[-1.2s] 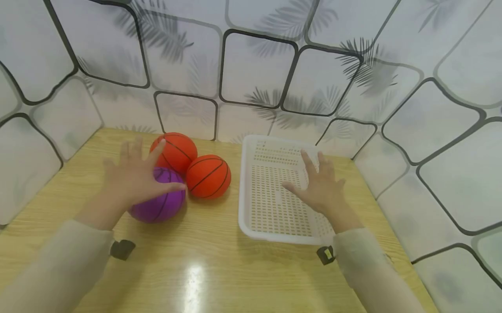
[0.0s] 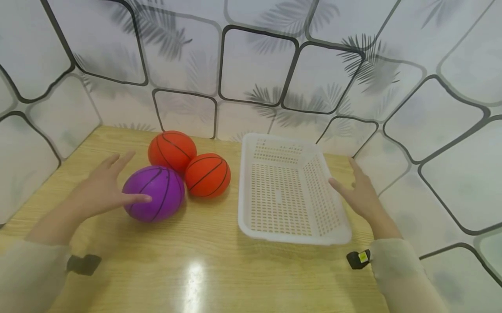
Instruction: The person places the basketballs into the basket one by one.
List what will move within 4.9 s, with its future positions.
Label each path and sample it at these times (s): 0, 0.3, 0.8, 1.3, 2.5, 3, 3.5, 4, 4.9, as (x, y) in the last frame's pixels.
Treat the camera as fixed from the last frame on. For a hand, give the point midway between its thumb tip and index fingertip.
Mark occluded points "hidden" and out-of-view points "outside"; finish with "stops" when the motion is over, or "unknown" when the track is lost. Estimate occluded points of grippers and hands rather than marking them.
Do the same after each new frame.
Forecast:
purple basketball: (154, 194) (154, 194) (154, 194) (153, 195) (156, 174) (194, 145) (237, 136) (271, 143) (288, 162)
left hand: (142, 174) (145, 180) (149, 186) (147, 188) (150, 167) (189, 136) (234, 127) (269, 133) (287, 154)
right hand: (341, 167) (340, 176) (335, 184) (335, 187) stops

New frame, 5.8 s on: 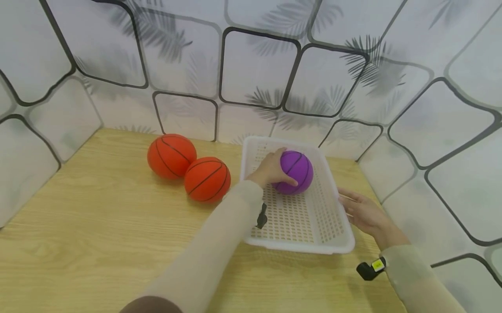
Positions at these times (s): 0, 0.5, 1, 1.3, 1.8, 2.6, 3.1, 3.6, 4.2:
orange basketball: (172, 156) (172, 156) (172, 156) (172, 156) (172, 156) (172, 156) (172, 157) (168, 156) (163, 145)
left hand: (291, 164) (281, 150) (275, 152) (262, 149) (221, 140) (175, 143) (171, 149) (165, 149) (160, 139)

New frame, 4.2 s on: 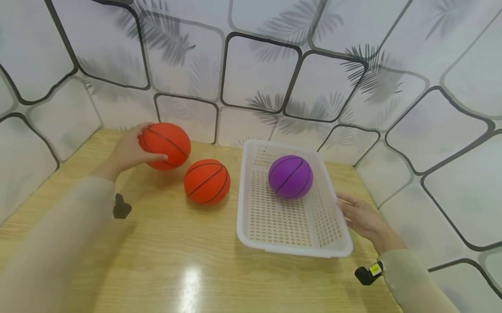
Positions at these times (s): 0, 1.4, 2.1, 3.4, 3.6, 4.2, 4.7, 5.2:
orange basketball: (166, 146) (235, 149) (281, 182) (306, 218) (305, 219) (303, 221) stops
left hand: (161, 141) (229, 140) (277, 173) (305, 210) (305, 211) (304, 213) (297, 195) (271, 172)

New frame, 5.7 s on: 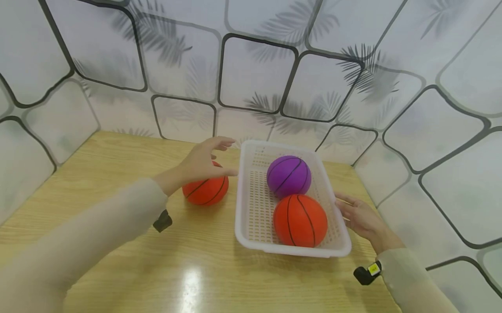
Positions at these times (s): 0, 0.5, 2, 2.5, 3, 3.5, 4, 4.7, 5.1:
orange basketball: (206, 183) (206, 183) (203, 180) (203, 165) (214, 149) (243, 158) (262, 171) (268, 176) (272, 179)
left hand: (236, 157) (210, 161) (200, 174) (199, 158) (209, 142) (240, 149) (263, 162) (268, 168) (267, 173)

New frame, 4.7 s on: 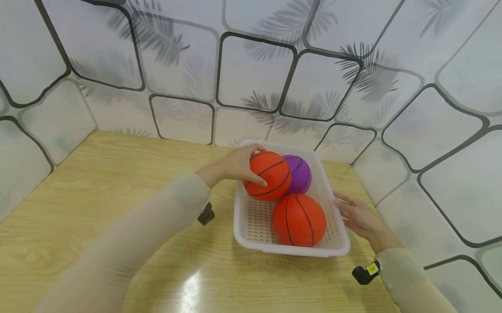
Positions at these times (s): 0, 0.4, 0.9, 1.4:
orange basketball: (267, 176) (271, 179) (270, 183) (266, 187)
left hand: (267, 168) (265, 172) (258, 181) (252, 185)

